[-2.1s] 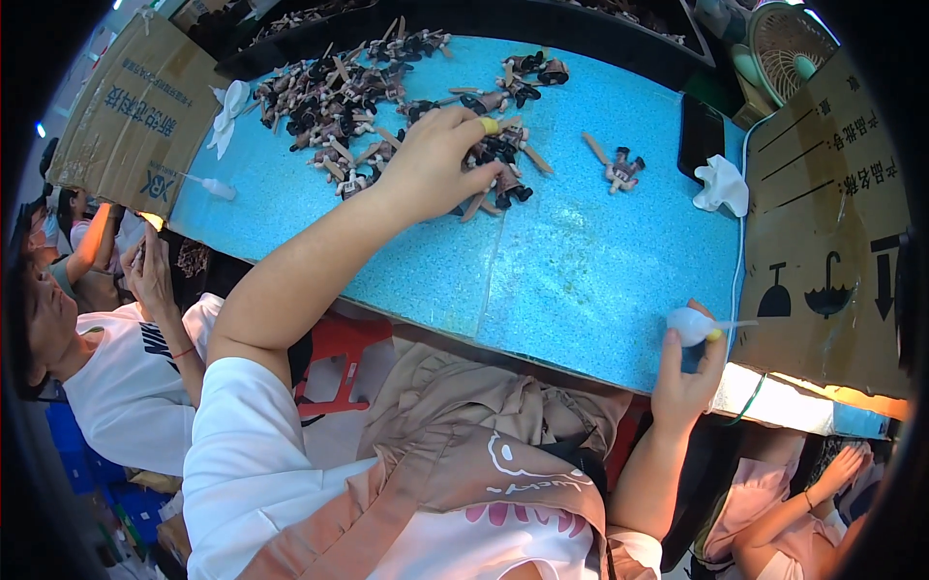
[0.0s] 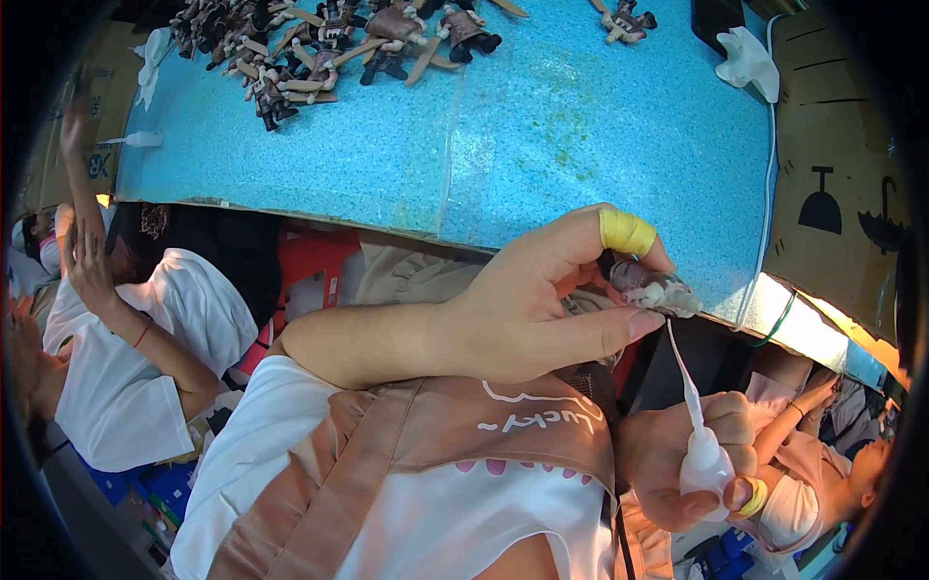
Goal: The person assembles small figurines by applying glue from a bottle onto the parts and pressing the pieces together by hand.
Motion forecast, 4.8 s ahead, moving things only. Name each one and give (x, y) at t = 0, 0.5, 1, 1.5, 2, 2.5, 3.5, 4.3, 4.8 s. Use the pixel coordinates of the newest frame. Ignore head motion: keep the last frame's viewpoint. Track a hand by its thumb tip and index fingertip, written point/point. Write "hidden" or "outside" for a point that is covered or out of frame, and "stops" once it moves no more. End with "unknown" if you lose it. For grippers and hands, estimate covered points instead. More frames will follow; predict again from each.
white glue bottle with long nozzle: (705, 467) (708, 451) (706, 449) (702, 451) (706, 449) (704, 447) (716, 448) (711, 442) (749, 250)
small brown figurine with sword: (644, 283) (646, 280) (647, 277) (645, 276) (644, 275) (640, 269) (633, 269) (628, 274) (580, 229)
right hand: (713, 515)/(732, 483) (712, 503)/(727, 476) (707, 500)/(728, 472) (705, 502)/(722, 475) (714, 497)/(728, 478) (717, 494)/(727, 477) (722, 497)/(737, 473) (712, 493)/(728, 461) (724, 272)/(727, 232)

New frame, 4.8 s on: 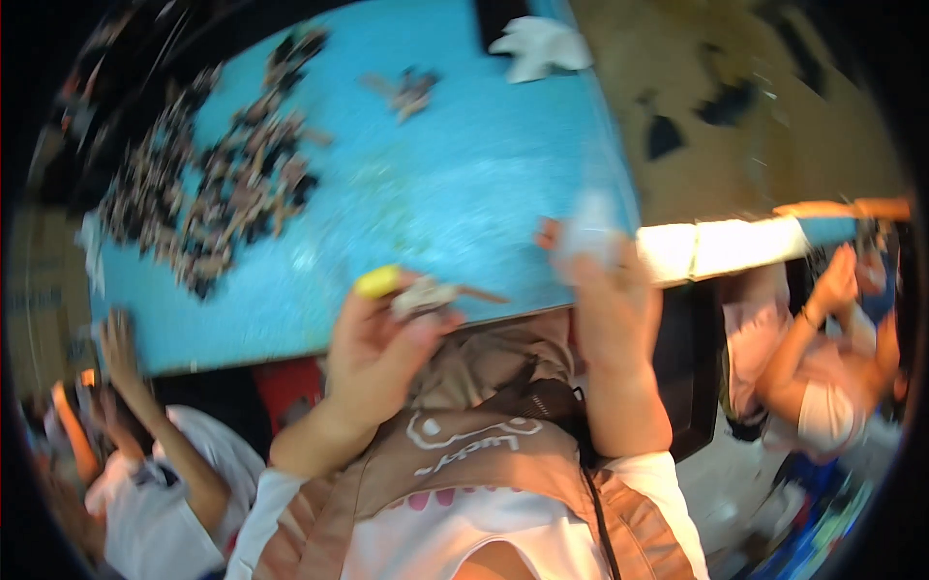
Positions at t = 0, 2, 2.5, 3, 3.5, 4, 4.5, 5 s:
white glue bottle with long nozzle: (589, 232) (521, 187) stops
small brown figurine with sword: (424, 300) (438, 316) (497, 341) (489, 341) (496, 339) (498, 335) (488, 351) (495, 350)
small beige figurine part: hidden hidden (539, 341) (538, 337) (535, 340) (520, 339) (502, 366) (506, 369)
left hand: (426, 327)/(418, 276) (437, 339)/(433, 287) (487, 366)/(492, 320) (493, 371)/(496, 318) (495, 366)/(498, 315) (491, 362)/(495, 311) (486, 376)/(491, 326) (482, 374)/(496, 328)
right hand: (578, 264)/(575, 224) (756, 186)/(755, 171) (542, 350)/(552, 329) (539, 343)/(564, 329) (526, 355)/(561, 341) (521, 350)/(554, 345) (514, 374)/(533, 346) (518, 358)/(529, 336)

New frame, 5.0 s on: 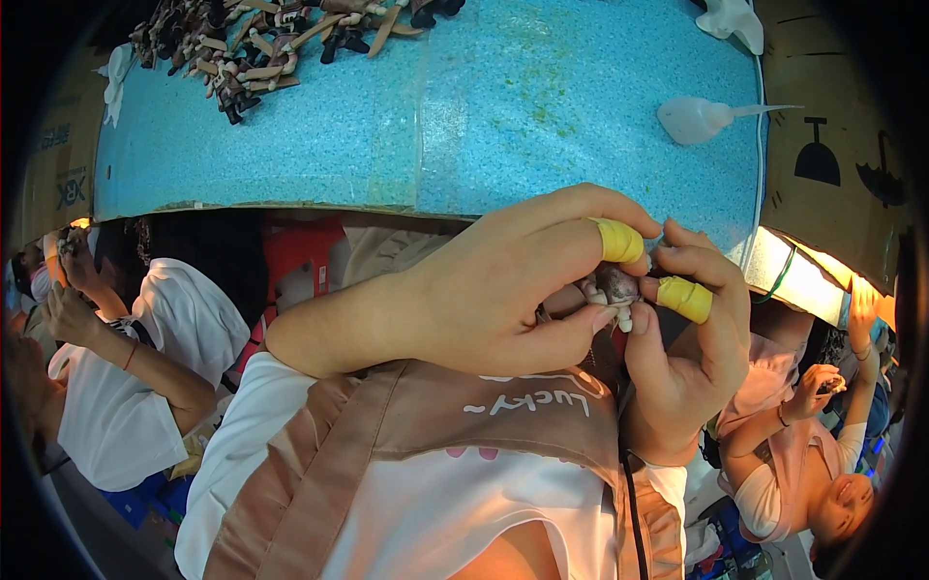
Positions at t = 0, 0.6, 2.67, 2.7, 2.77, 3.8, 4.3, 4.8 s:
small brown figurine with sword: (615, 287) (607, 268) (636, 344) (633, 352) (623, 373) (560, 409) (608, 271) (561, 193)
small beige figurine part: (621, 313) (612, 305) (660, 316) (658, 323) (647, 346) (581, 386) (616, 272) (543, 177)
left hand: (591, 309)/(633, 264) (585, 289)/(633, 227) (593, 423)/(650, 286) (590, 430)/(650, 295) (577, 448)/(644, 315) (517, 489)/(594, 355) (578, 351)/(605, 170) (561, 190)/(588, 111)
right hand: (631, 305)/(659, 287) (625, 296)/(645, 279) (593, 414)/(672, 307) (590, 421)/(670, 316) (576, 440)/(662, 343) (533, 453)/(607, 377) (596, 299)/(642, 250) (605, 277)/(690, 199)

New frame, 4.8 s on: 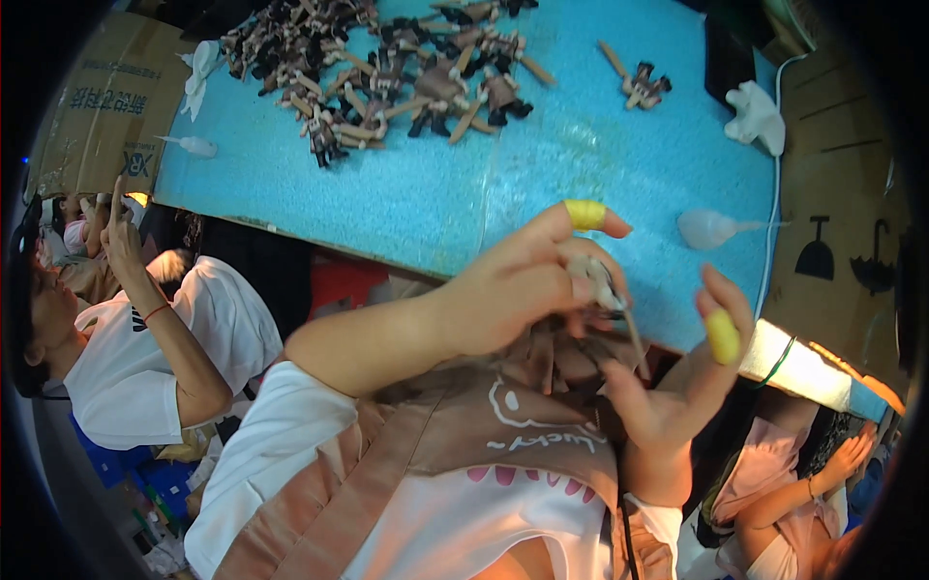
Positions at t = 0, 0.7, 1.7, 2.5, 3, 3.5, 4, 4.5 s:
white glue bottle with long nozzle: (707, 228) (711, 235) (739, 415) (684, 432) (684, 435) (684, 437) (691, 430) (700, 434)
small brown figurine with sword: (643, 87) (664, 105) (647, 291) (652, 291) (655, 291) (655, 292) stops
left hand: (597, 285)/(627, 220) (660, 102)/(696, 88) (647, 324)/(661, 278) unknown
right hand: (620, 354)/(693, 297) (657, 275)/(697, 235) (746, 444)/(757, 375) (674, 474)/(704, 459) (678, 478)/(702, 465) (677, 481)/(703, 470) (678, 478)/(708, 455) (691, 490)/(712, 459)

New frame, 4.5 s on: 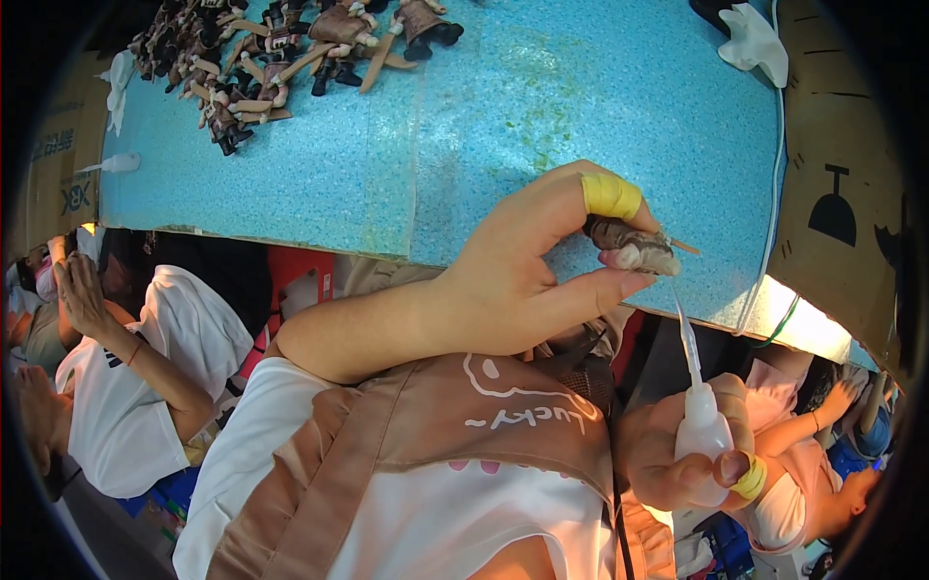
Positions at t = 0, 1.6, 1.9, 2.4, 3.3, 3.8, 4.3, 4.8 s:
white glue bottle with long nozzle: (704, 434) (707, 210) (708, 195) stops
small brown figurine with sword: (633, 246) (564, 206) (562, 228) (599, 309) (617, 364) (630, 317) (636, 307) (618, 326)
small beige figurine part: hidden hidden hidden hidden (684, 372) (678, 330) (660, 318) (628, 355)
left hand: (611, 278)/(642, 227) (574, 247)/(585, 186) (560, 260)/(566, 191) (587, 339)/(609, 277) (594, 394)/(635, 349) (610, 343)/(645, 289) (611, 326)/(656, 279) (597, 358)/(642, 300)
right hand: (692, 497)/(718, 455) (687, 238)/(722, 209) (694, 213)/(736, 201) (825, 207)/(831, 208) (668, 380)/(709, 372) (660, 342)/(703, 334) (647, 335)/(682, 337) (618, 353)/(644, 352)

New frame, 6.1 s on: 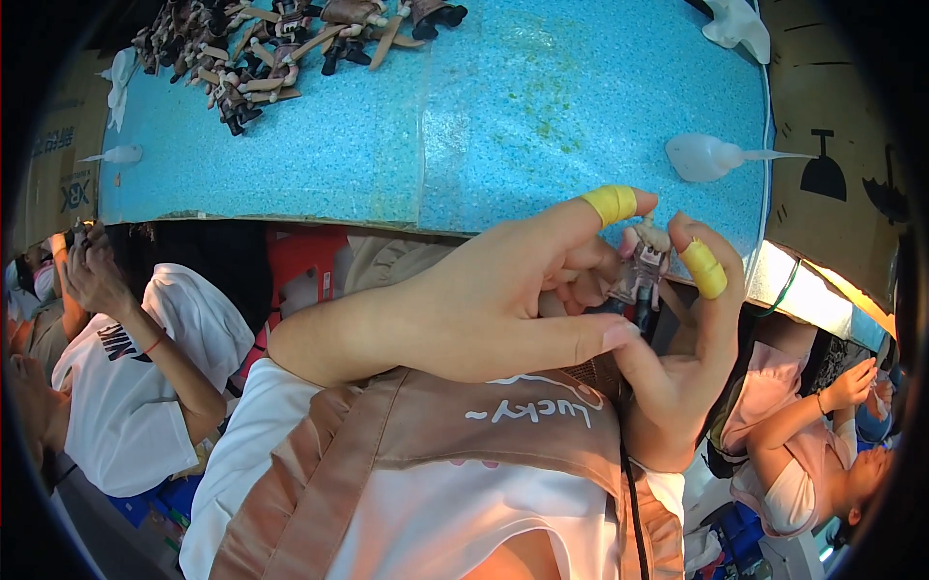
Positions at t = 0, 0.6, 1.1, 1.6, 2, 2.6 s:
small brown figurine with sword: (643, 268) (646, 309) (656, 293) (606, 293) (607, 311) (583, 228)
small beige figurine part: (653, 238) (662, 273) (671, 260) (601, 284) (592, 310) (567, 217)
left hand: (620, 321)/(647, 224) (607, 390)/(646, 251) (614, 378)/(659, 228) (617, 311)/(622, 178) (611, 350)/(629, 188) (589, 240)/(577, 119)
right hand: (603, 328)/(675, 231) (604, 365)/(678, 257) (626, 374)/(681, 266) (619, 310)/(648, 278) (622, 325)/(647, 286) (685, 307)/(791, 254)

